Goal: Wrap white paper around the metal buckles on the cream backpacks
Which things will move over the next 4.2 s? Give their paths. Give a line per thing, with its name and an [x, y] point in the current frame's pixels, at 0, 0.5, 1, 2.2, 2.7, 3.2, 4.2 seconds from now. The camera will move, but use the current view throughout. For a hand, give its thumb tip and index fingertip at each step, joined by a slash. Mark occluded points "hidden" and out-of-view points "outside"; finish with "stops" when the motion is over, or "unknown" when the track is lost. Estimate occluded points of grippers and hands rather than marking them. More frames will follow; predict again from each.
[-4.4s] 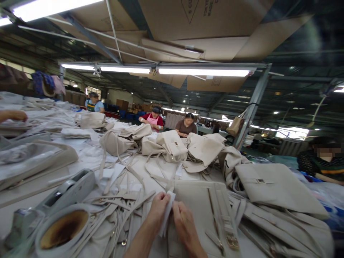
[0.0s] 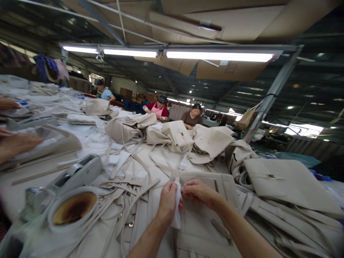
left hand: [178, 181]/[178, 189] [182, 182]/[184, 190] [181, 182]/[184, 187] [179, 187]/[170, 178] [174, 186]/[174, 188] [170, 186]/[170, 191] [173, 187]/[172, 193]
right hand: [182, 191]/[185, 195] [184, 195]/[183, 193] [181, 192]/[182, 191] [177, 187]/[178, 187] [180, 184]/[181, 186] [177, 186]/[179, 189] [181, 185]/[181, 190]

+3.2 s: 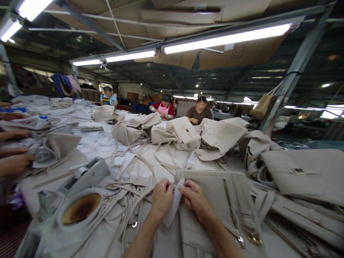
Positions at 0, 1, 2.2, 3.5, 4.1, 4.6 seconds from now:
cream backpack with buckled straps: [216, 213] [217, 214] [217, 219] [213, 216] [214, 220] [209, 214]
white wrapping paper sheet: [174, 204] [178, 205] [178, 202] [178, 202] [179, 204] [180, 195]
left hand: [172, 186]/[172, 191] [175, 187]/[175, 193] [176, 198]/[186, 207] [181, 202]/[185, 206] [185, 209]/[183, 204] [189, 212]/[185, 212]
right hand: [178, 186]/[182, 188] [182, 185]/[184, 190] [180, 202]/[178, 197] [182, 204]/[184, 207] [181, 197]/[180, 206] [179, 198]/[181, 202]

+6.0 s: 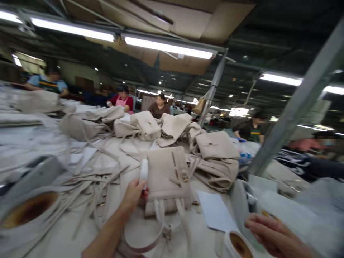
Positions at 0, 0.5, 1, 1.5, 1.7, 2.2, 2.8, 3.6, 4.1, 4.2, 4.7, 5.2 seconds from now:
left hand: [146, 180]/[143, 185] [147, 182]/[147, 183] [148, 185]/[148, 183] [141, 176]/[143, 183] [141, 176]/[143, 183] [142, 175]/[144, 182] [143, 176]/[133, 169] [139, 177]/[134, 176] [131, 174]/[130, 180] [129, 175]/[129, 180] [137, 179]/[143, 176] [138, 179]/[142, 175]
right hand: [235, 220]/[239, 228] [145, 184]/[148, 187] [144, 182]/[147, 187] [144, 184]/[146, 185] [144, 184]/[147, 182] [144, 185]/[146, 188] [140, 176]/[149, 184] [140, 178]/[148, 181] [135, 181]/[143, 182] [134, 182]/[142, 182] [139, 177]/[146, 180] [141, 177]/[148, 179]

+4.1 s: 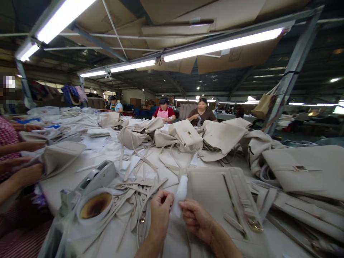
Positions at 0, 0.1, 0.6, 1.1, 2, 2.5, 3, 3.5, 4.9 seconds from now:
cream backpack with buckled straps: [220, 208] [220, 208] [225, 210] [225, 209] [223, 210] [223, 211] [223, 211] [226, 212] [223, 213]
white wrapping paper sheet: [181, 195] [180, 195] [186, 189] [186, 188] [184, 194] [182, 195] [181, 194] [185, 194] [181, 196]
left hand: [172, 194]/[171, 201] [170, 194]/[171, 200] [180, 203]/[187, 200] [181, 203]/[186, 198] [170, 198]/[177, 200] [169, 203]/[171, 204] [173, 204]/[175, 205] [173, 198]/[174, 196] [177, 192]/[183, 206]
right hand: [178, 204]/[187, 207] [177, 204]/[185, 207] [182, 200]/[191, 206] [184, 200]/[194, 205] [183, 202]/[195, 207] [180, 206]/[187, 207] [178, 203]/[182, 206] [183, 202]/[188, 205] [182, 197]/[186, 210]

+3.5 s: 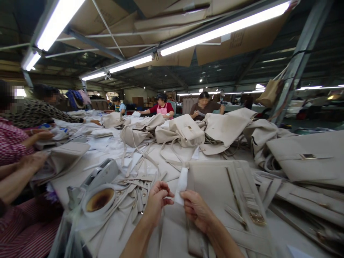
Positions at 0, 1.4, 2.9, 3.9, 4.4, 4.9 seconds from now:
cream backpack with buckled straps: [221, 203] [218, 203] [215, 199] [212, 205] [214, 197] [214, 203]
white wrapping paper sheet: outside outside outside outside [250, 208] [242, 202]
left hand: [170, 191]/[171, 189] [173, 185]/[180, 198] [246, 191]/[242, 191] [238, 186]/[234, 186] [242, 189]/[230, 189] [243, 196]/[235, 201]
right hand: [179, 194]/[185, 197] [178, 189]/[183, 202] [303, 217]/[310, 231] outside [246, 183]/[244, 187] [243, 190]/[241, 184]

